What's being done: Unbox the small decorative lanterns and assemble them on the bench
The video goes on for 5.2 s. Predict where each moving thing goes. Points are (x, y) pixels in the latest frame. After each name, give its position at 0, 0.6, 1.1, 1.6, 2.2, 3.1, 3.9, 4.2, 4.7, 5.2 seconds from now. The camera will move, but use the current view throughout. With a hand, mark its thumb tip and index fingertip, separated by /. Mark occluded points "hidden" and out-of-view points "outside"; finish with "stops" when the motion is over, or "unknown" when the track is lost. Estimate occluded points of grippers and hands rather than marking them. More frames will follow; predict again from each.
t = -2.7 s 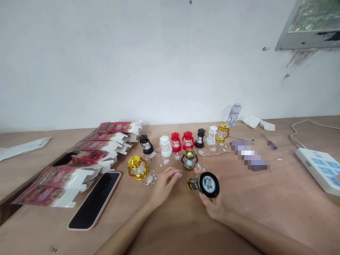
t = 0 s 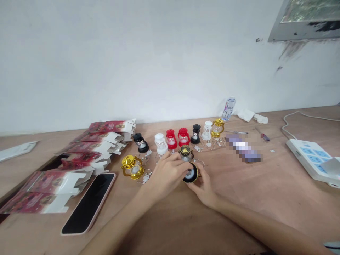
left hand: (189, 170)/(191, 171) (188, 173)/(188, 175) (186, 171)/(185, 174) (187, 168)/(184, 171) (167, 165)/(168, 166) (188, 170)/(191, 171) (172, 158)/(172, 161) (172, 166)/(174, 168) (174, 165)/(173, 166) (187, 169)/(185, 170)

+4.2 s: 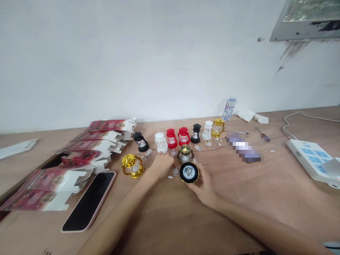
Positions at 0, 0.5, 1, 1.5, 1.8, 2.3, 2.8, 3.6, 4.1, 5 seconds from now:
bronze mini lantern: (189, 173) (189, 173) (190, 173) (188, 176) (185, 178) (192, 168) (192, 168) (191, 169) (192, 171) (193, 171)
small white battery cover: (176, 171) (176, 171) (176, 171) (176, 171) (176, 171) (176, 171) (176, 171) (176, 169) (189, 165) (191, 169)
left hand: (172, 165)/(174, 167) (174, 164)/(173, 165) (187, 168)/(185, 169) (189, 172)/(185, 174) (187, 176)/(186, 167) (175, 156)/(175, 158) (167, 175)/(170, 176) (174, 168)/(175, 171) (187, 169)/(185, 172) (189, 171)/(185, 177)

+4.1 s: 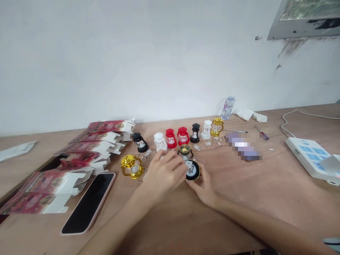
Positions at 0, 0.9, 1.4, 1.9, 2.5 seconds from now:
left hand: (186, 169)/(184, 173) (188, 171)/(184, 177) (186, 171)/(183, 176) (188, 175)/(188, 166) (194, 173)/(191, 163)

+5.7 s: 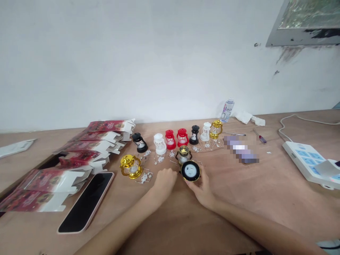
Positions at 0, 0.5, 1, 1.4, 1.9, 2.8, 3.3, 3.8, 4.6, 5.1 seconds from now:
bronze mini lantern: (190, 171) (190, 171) (190, 172) (189, 172) (189, 173) (189, 175) (188, 175) (188, 175) (184, 173) (177, 183)
right hand: (187, 179)/(190, 167) (186, 180)/(190, 168) (186, 180)/(190, 168) (186, 181)/(189, 168) (186, 182)/(188, 169) (186, 182)/(187, 170) (186, 182)/(187, 171) (185, 182)/(187, 171) (192, 176)/(196, 161) (177, 194)/(175, 175)

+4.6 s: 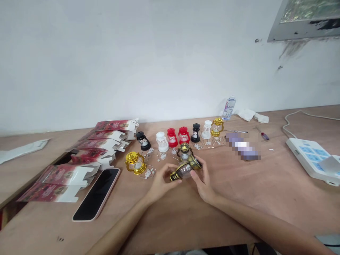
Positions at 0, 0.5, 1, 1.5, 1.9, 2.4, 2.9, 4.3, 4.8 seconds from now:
bronze mini lantern: (184, 169) (176, 179) (158, 165) (164, 165) (174, 175) (176, 177) (176, 177) (176, 184) (179, 183)
thin wire lantern handle: hidden hidden hidden (188, 177) (193, 168) (194, 169) (193, 169) (192, 172) (190, 169)
left hand: (182, 182)/(178, 170) (182, 182)/(178, 167) (158, 160)/(156, 155) (167, 164)/(166, 158) (175, 174)/(176, 170) (177, 177)/(177, 173) (177, 177)/(177, 173) (181, 189)/(179, 181) (181, 188)/(181, 177)
right hand: (192, 171)/(196, 158) (178, 188)/(176, 171) (181, 184)/(174, 182) (195, 169)/(192, 168) (201, 158)/(202, 159) (200, 158)/(201, 160) (200, 159)/(201, 160) (192, 166)/(194, 173) (190, 165)/(192, 171)

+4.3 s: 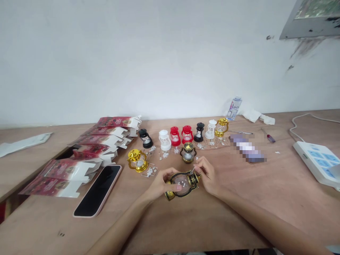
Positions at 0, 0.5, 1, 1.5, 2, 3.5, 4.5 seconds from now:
bronze mini lantern: (182, 184) (184, 184) (185, 185) (187, 186) (182, 175) (183, 178) (183, 178)
red and white cardboard box: (70, 170) (70, 170) (70, 170) (70, 170) (70, 170) (41, 136) (175, 125)
left hand: (184, 189)/(182, 180) (185, 188)/(184, 177) (187, 189)/(185, 178) (186, 191)/(183, 179) (183, 179)/(178, 172) (70, 145)/(40, 124) (168, 135)/(176, 124)
right hand: (196, 166)/(197, 173) (193, 164)/(195, 171) (195, 167)/(191, 170) (191, 164)/(192, 169) (197, 181)/(192, 180) (188, 171)/(193, 170) (184, 124)/(178, 126)

